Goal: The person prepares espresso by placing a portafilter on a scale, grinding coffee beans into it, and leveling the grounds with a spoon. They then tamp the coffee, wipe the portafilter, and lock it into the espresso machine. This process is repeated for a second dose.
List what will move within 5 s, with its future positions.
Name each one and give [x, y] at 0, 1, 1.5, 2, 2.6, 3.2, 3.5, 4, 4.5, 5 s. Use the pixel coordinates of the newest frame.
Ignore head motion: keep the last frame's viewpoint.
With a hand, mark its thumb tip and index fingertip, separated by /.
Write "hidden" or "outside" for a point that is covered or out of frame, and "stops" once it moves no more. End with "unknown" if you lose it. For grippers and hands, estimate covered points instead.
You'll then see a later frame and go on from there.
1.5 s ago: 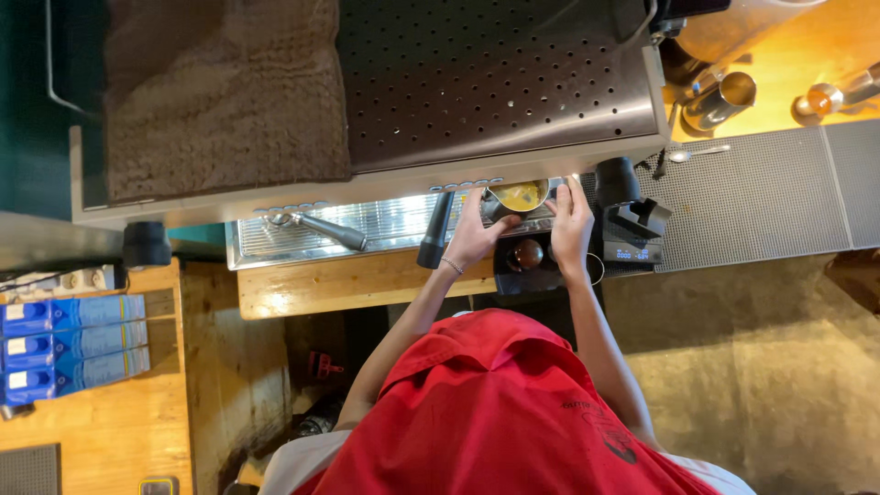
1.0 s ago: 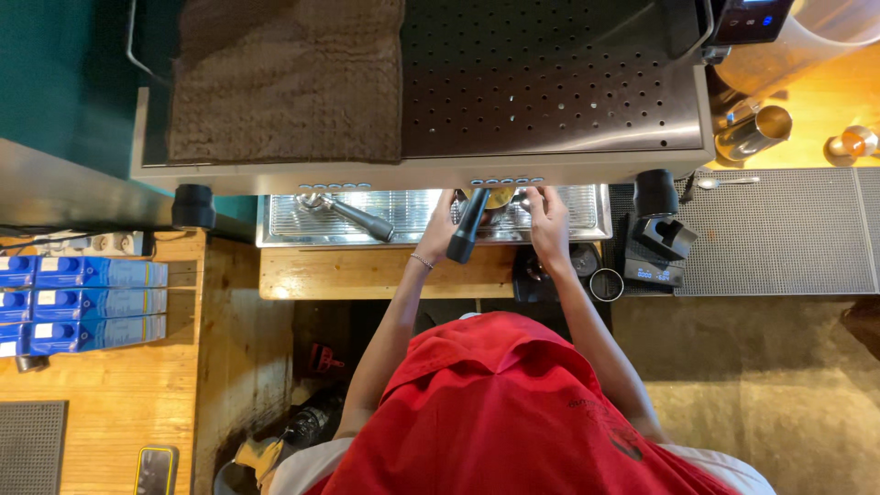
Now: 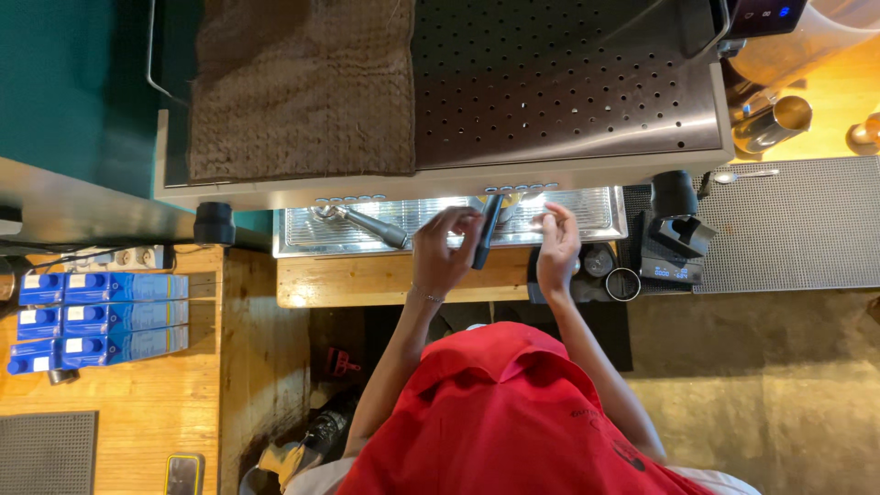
black-handled steel portafilter: [355, 219] [355, 219] [340, 216] [347, 211] [468, 291] [686, 258] [707, 235] [714, 233] [730, 233] [730, 233]
black dosing ring with silver rim: [623, 285] [623, 285] [623, 285] [623, 285] [623, 285] [623, 285] [623, 285] [625, 285] [656, 271] [704, 222]
left hand: [483, 219]/[481, 218] [409, 261]/[418, 269] [351, 316]/[361, 314] [354, 296]/[364, 294] [463, 310]/[470, 308] [635, 297]/[641, 294] [658, 295]/[660, 287] [642, 305]/[647, 260] [685, 291]/[681, 247] [713, 243]/[728, 200]
right hand: [551, 216]/[547, 205] [473, 261]/[466, 256] [351, 249]/[341, 233] [349, 231]/[357, 218] [482, 313]/[494, 291] [702, 278]/[711, 266] [728, 248]/[722, 251] [735, 245]/[733, 256] [756, 263]/[757, 257] [726, 289]/[722, 280]

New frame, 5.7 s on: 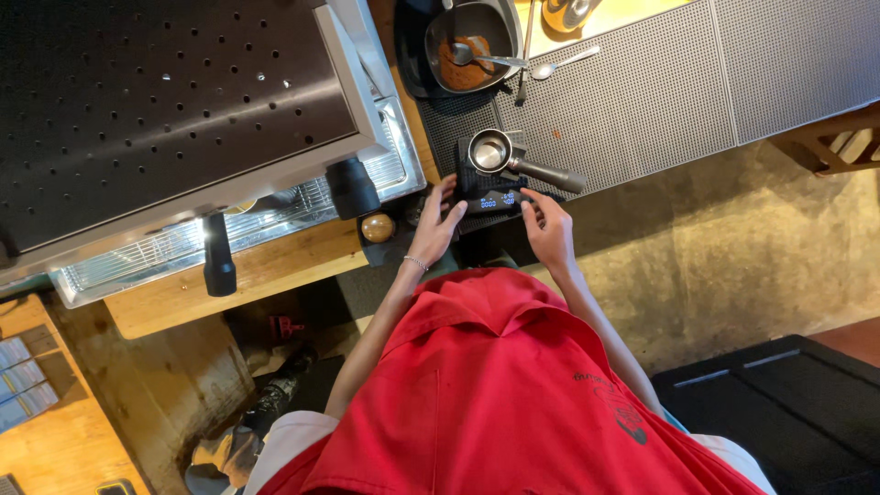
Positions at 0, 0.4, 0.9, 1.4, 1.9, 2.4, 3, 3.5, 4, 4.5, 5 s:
black-handled steel portafilter: [514, 162] [514, 162] [514, 162] [514, 162] [510, 158] [510, 134] outside outside outside outside [462, 2]
black dosing ring with silver rim: [490, 150] [490, 150] [490, 150] [490, 150] [489, 149] [493, 116] outside stops
left hand: [466, 204]/[455, 176] [459, 206]/[460, 184] [462, 188]/[458, 167] [457, 169]/[453, 151] [457, 159]/[452, 142] [437, 144]/[447, 131] [434, 149]/[441, 136] [438, 151]/[442, 137] [438, 155]/[443, 140] [439, 157]/[444, 143] [449, 154]/[454, 141]
right hand: [525, 204]/[522, 188] [525, 197]/[518, 187] [536, 175]/[525, 167] [546, 152]/[542, 139] [528, 178]/[541, 168] [525, 157]/[532, 158] [469, 30]/[466, 45] [464, 30]/[460, 43] [465, 35]/[462, 37] [466, 42]/[469, 33] [511, 126]/[502, 122]

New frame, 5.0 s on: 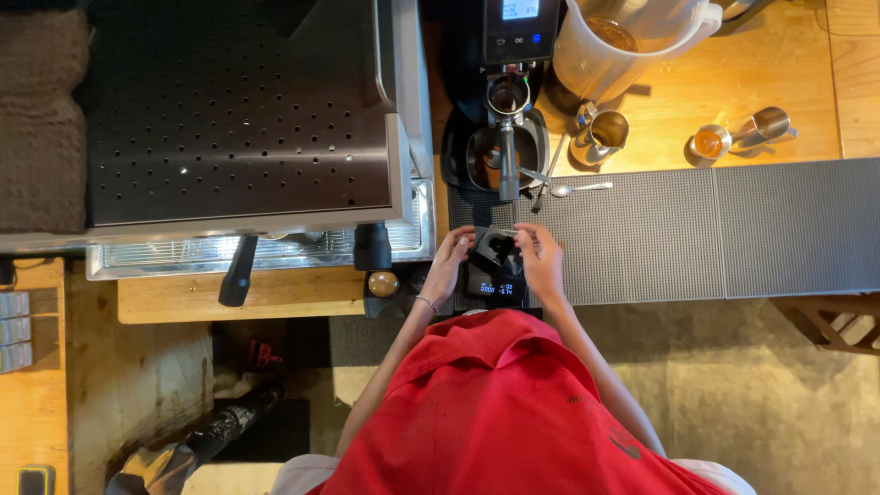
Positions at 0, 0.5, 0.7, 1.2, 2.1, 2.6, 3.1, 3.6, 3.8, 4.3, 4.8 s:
left hand: [464, 239]/[472, 229] [471, 240]/[478, 229] [467, 240]/[474, 229] [464, 257]/[470, 245] [412, 302]/[418, 286] [360, 327]/[369, 312] [368, 323]/[378, 307] [383, 314]/[393, 297] [380, 312]/[389, 295] [379, 310]/[388, 296] [386, 318]/[396, 304]
right hand: [522, 230]/[516, 225] [519, 239]/[512, 235] [517, 240]/[510, 235] [510, 247]/[501, 242] [464, 287]/[456, 282] [402, 323]/[395, 318] [407, 315]/[401, 309] [416, 308]/[410, 301] [414, 306]/[408, 300] [414, 314]/[407, 307] [420, 317]/[414, 309]

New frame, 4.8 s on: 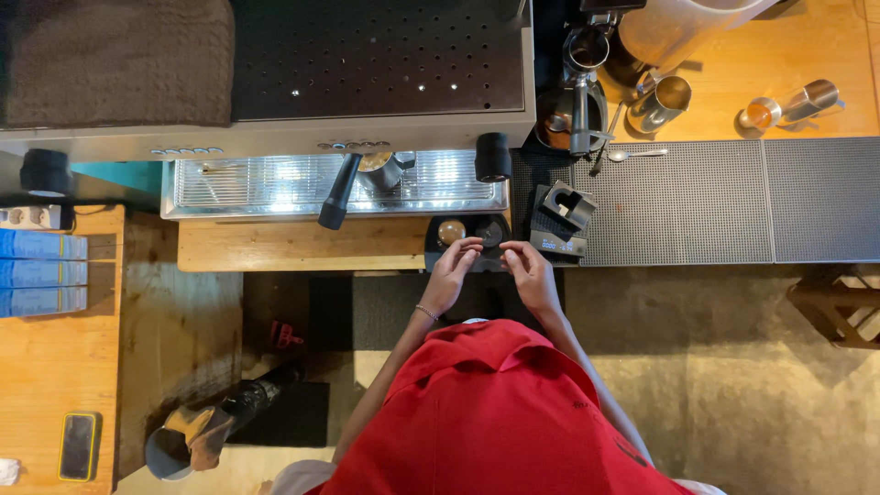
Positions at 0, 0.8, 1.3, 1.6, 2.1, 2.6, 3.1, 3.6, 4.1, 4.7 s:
left hand: [473, 253]/[481, 241] [460, 238]/[468, 225] [457, 240]/[463, 227] [456, 245]/[461, 234] [451, 255]/[458, 244] [450, 261]/[455, 248] [450, 261]/[455, 248] [449, 259]/[454, 246] [447, 261]/[451, 250] [447, 262]/[449, 251]
right hand: [506, 253]/[499, 247] [506, 241]/[499, 235] [504, 238]/[497, 232] [504, 238]/[497, 233] [495, 243]/[489, 238] [487, 255]/[480, 251] [483, 254]/[476, 250] [484, 256]/[478, 249] stops

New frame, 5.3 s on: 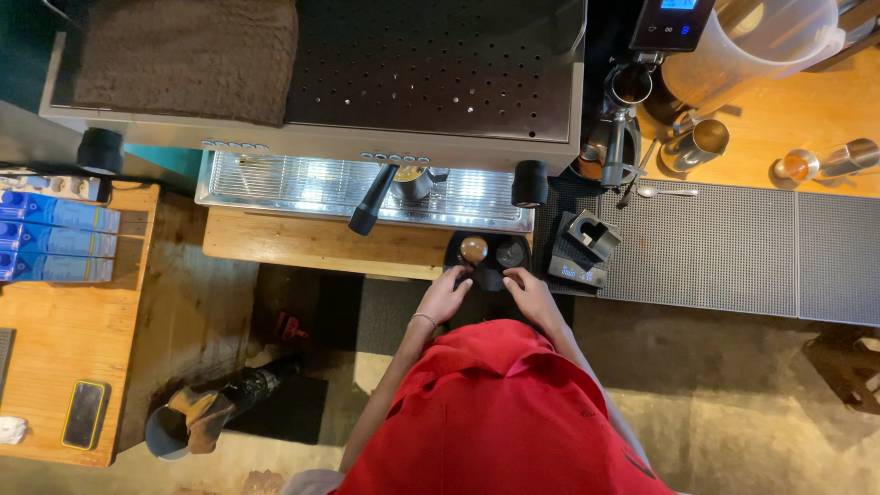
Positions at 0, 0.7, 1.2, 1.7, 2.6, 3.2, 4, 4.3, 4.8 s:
dark metal espresso pitcher: [411, 182] [411, 182] [411, 182] [411, 182] [411, 182] [411, 182] [412, 179] [418, 177] [466, 186]
left hand: [471, 280]/[472, 270] [472, 286]/[472, 274] [474, 287]/[474, 275] [472, 288]/[473, 275] [473, 289]/[472, 277] [453, 271]/[460, 257] [422, 192]/[376, 158] [428, 195]/[384, 161] [479, 209]/[433, 168]
right hand: [505, 281]/[502, 274] [503, 284]/[501, 276] [503, 286]/[501, 278] [503, 284]/[501, 277] [502, 286]/[500, 278] [483, 272]/[477, 262] [445, 173]/[439, 169] [452, 175]/[445, 169] [500, 188]/[497, 176]

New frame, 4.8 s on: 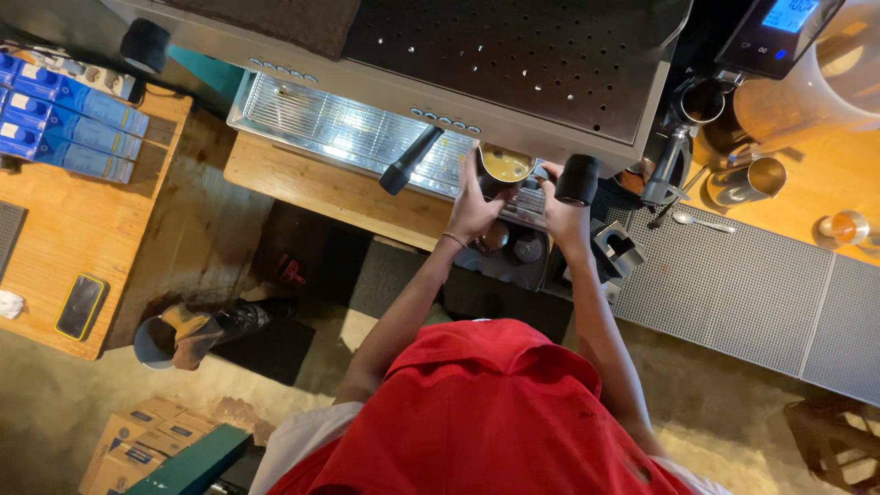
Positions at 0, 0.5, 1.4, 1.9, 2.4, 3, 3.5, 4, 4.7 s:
black-handled steel portafilter: [417, 154] [412, 156] [416, 132] [410, 138] [345, 179] [159, 297] [78, 353] [92, 370] [124, 361]
left hand: [513, 195]/[475, 142] [405, 188]/[405, 176] [422, 151]/[415, 140] [409, 168]/[400, 157] [351, 217]/[346, 201] [181, 356]/[196, 365] [135, 375]/[169, 376] [134, 377]/[181, 379] [176, 374]/[194, 368]
right hand: [539, 179]/[539, 165] [520, 218]/[516, 202] [428, 187]/[424, 183] [426, 179]/[425, 176] [354, 200]/[353, 195] [197, 305]/[202, 305] [124, 355]/[136, 353] [138, 357]/[136, 348] [161, 353]/[173, 338]

